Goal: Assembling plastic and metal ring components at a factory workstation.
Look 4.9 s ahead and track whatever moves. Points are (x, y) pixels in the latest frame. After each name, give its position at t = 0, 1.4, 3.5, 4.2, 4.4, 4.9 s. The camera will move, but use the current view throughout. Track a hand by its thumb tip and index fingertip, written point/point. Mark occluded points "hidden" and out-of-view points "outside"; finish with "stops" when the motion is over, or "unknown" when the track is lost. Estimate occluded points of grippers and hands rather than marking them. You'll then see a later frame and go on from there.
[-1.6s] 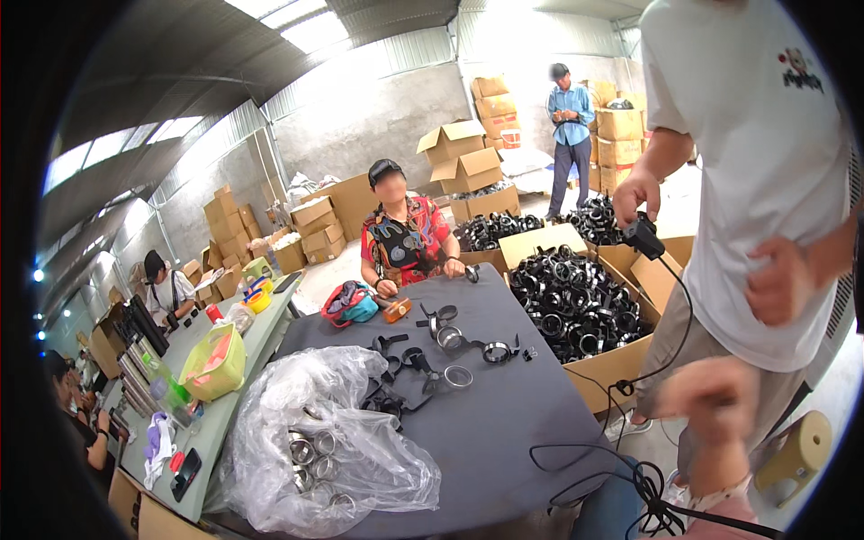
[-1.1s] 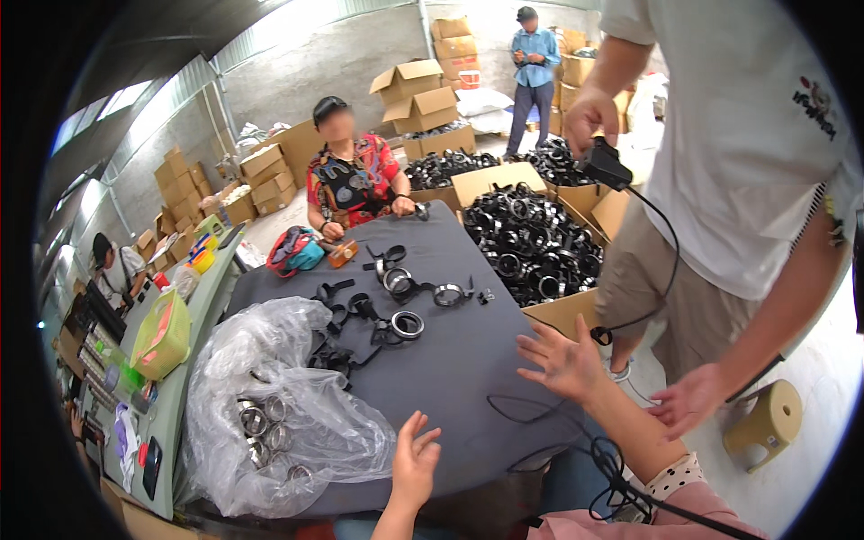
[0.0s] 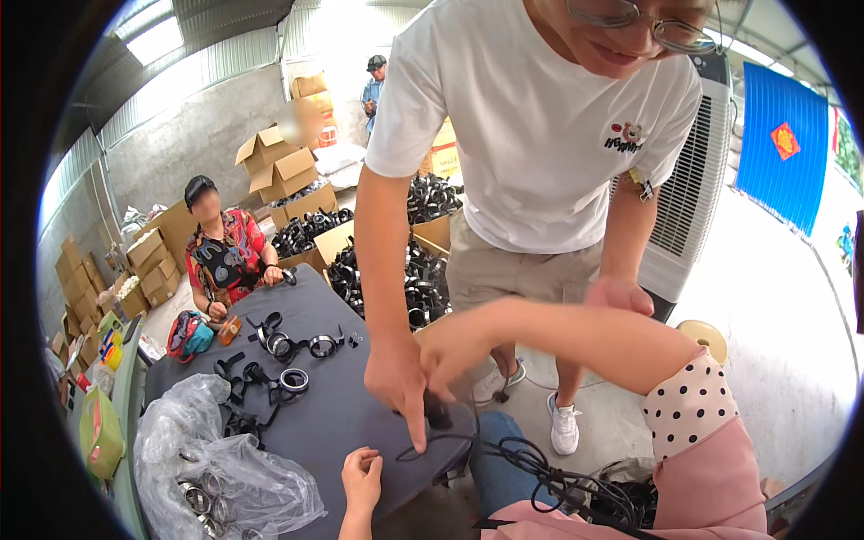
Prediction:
small black camera with strap and cable: (436, 409) (343, 363) stops
left hand: (379, 459)/(377, 454) (390, 499)/(385, 492) (339, 508)/(332, 504) stops
right hand: (446, 377)/(456, 370) (349, 368)/(346, 363) (411, 331)/(412, 336) (396, 351)/(397, 356) (395, 351)/(396, 353) (375, 352)/(374, 329)

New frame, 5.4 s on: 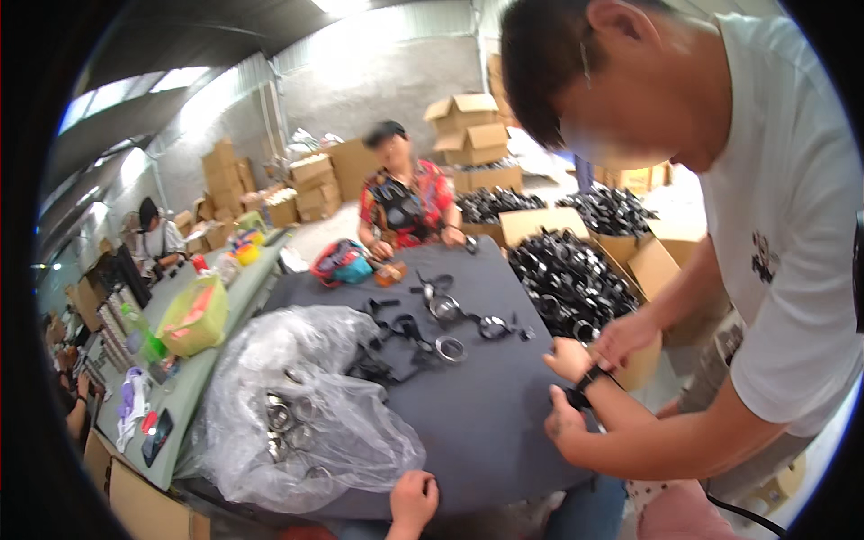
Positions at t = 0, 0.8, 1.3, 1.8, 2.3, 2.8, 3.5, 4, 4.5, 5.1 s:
small black camera with strap and cable: (575, 397) (579, 433) (580, 448) stops
right hand: (534, 361)/(539, 357) (554, 388)/(557, 384) (556, 389)/(556, 387) (559, 391)/(560, 388) (563, 395)/(560, 390) (559, 390)/(555, 385) (558, 395)/(555, 388) (558, 395)/(555, 388) (555, 395)/(552, 390) (552, 399)/(550, 393)

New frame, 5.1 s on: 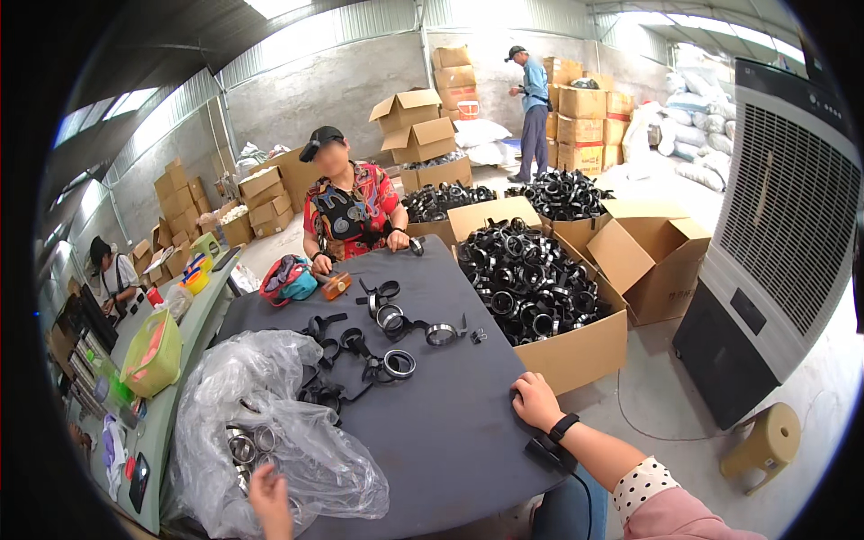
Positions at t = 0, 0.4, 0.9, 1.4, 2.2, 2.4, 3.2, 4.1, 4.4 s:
small black camera with strap and cable: (551, 454) (551, 454) (551, 454) (551, 454) (551, 454) (551, 454) (605, 405) (601, 405) (596, 406)
left hand: (283, 484)/(273, 469) (263, 514)/(247, 504) (343, 503)/(333, 496) (262, 498)/(253, 486) (296, 515)/(281, 498) (330, 519)/(311, 505) (315, 514)/(300, 501) (298, 519)/(290, 507) (296, 521)/(288, 510)
right hand: (518, 396)/(515, 390) (515, 395)/(513, 389) (513, 395)/(512, 389) (512, 395)/(510, 391) (514, 397)/(512, 391) (513, 394)/(512, 389) (541, 315)/(527, 318) (498, 304)/(487, 300) (492, 306)/(482, 303)

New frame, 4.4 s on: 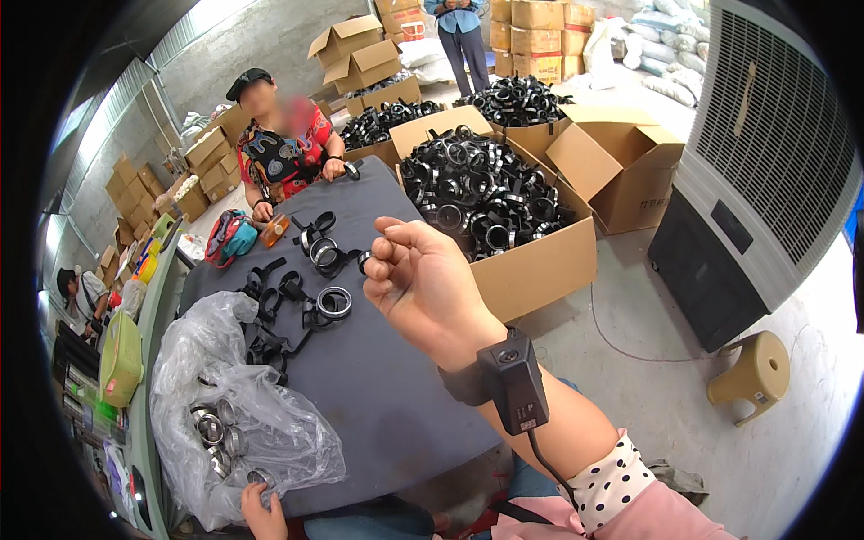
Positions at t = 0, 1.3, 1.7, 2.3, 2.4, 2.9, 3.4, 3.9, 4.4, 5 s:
small black camera with strap and cable: (514, 385) (534, 417) (527, 428) (469, 414) (456, 398) (493, 409) (493, 409) (493, 409) (453, 395) (478, 402)
left hand: (273, 500)/(263, 490) (276, 501)/(266, 492) (277, 502)/(267, 493) (279, 504)/(269, 495) (286, 501)/(272, 490) (301, 484)/(292, 475) (299, 478)/(290, 470) (299, 482)/(288, 472) (377, 426)/(368, 392) (461, 422)/(487, 416)
right hand: (390, 228)/(381, 226) (438, 188)/(389, 194) (426, 182)/(366, 191) (352, 238)/(339, 268) (366, 311)/(375, 295) (452, 335)/(449, 313) (459, 330)/(455, 309) (459, 331)/(456, 311) (392, 322)/(393, 317) (349, 332)/(341, 344)

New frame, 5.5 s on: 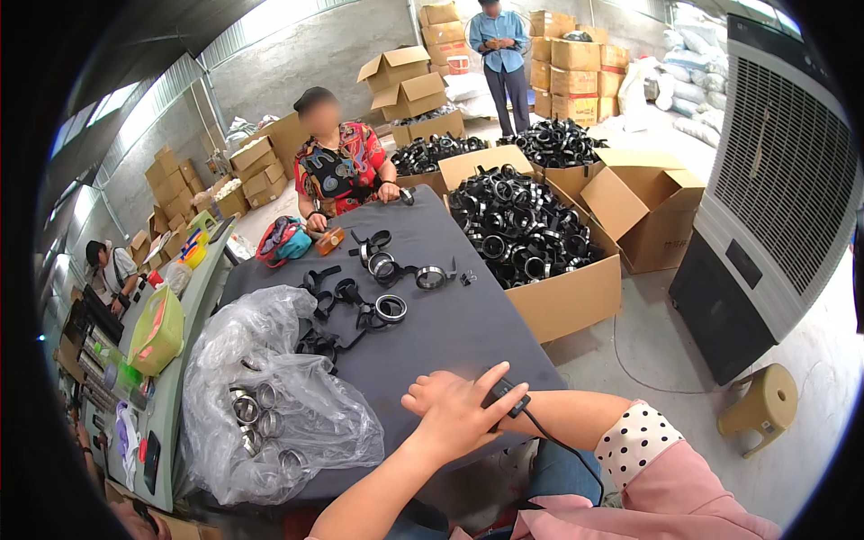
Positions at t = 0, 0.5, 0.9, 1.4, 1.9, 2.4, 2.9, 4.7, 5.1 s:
small black camera with strap and cable: (508, 396) (496, 401) (491, 408) (489, 400) (535, 337) (519, 356) (504, 373) (473, 394) (490, 376)
left hand: (491, 428)/(521, 391) (496, 420)/(518, 412) (483, 387)/(483, 380) (491, 403)/(510, 384) (525, 393)/(527, 374) (589, 391)/(586, 378) (630, 389)/(613, 394) (495, 401)/(498, 372) (506, 392)/(498, 378)
right hand: (424, 416)/(423, 402) (414, 366)/(411, 360) (432, 341)/(430, 335) (437, 298)/(440, 290) (426, 355)/(429, 341) (474, 400)/(477, 393) (456, 394)/(459, 387) (433, 273)/(411, 278) (419, 317)/(423, 314)

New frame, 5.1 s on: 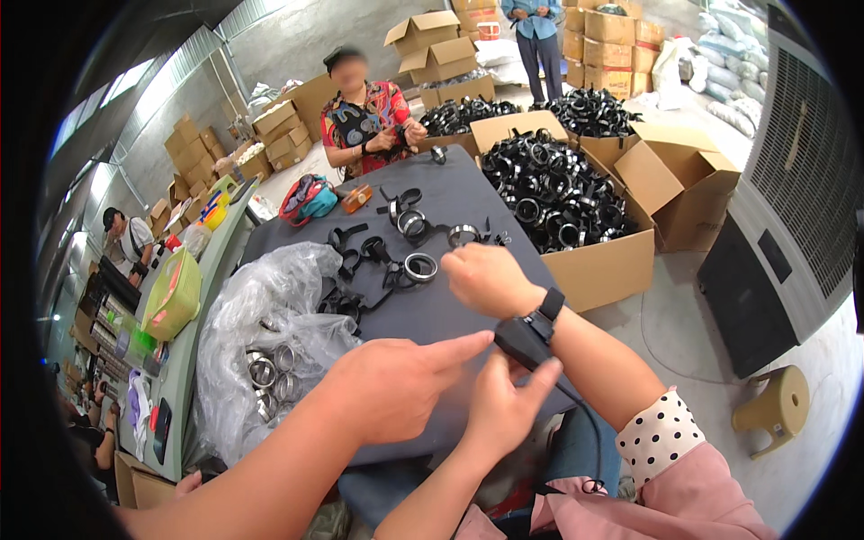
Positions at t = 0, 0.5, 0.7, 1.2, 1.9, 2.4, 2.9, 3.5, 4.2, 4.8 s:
small black camera with strap and cable: (522, 343) (565, 364) (559, 388) (561, 405) (548, 361) (548, 361) (529, 347) (540, 376) (533, 375) (525, 313)
left hand: (544, 360)/(536, 345) (556, 400)/(518, 392) (557, 418)/(524, 415) (550, 425)/(523, 424) (535, 413)/(516, 404) (529, 405)/(512, 393) (547, 389)/(555, 364) (540, 399)/(551, 362) (525, 396)/(539, 355) (566, 437)/(564, 459)
right hand: (452, 276)/(457, 272) (446, 304)/(442, 310) (438, 324)/(434, 327) (450, 325)/(443, 315) (482, 329)/(478, 331) (482, 335)/(477, 335) (471, 333)/(468, 334) (478, 336)/(478, 332) (471, 325)/(470, 323) (475, 286)/(471, 290)

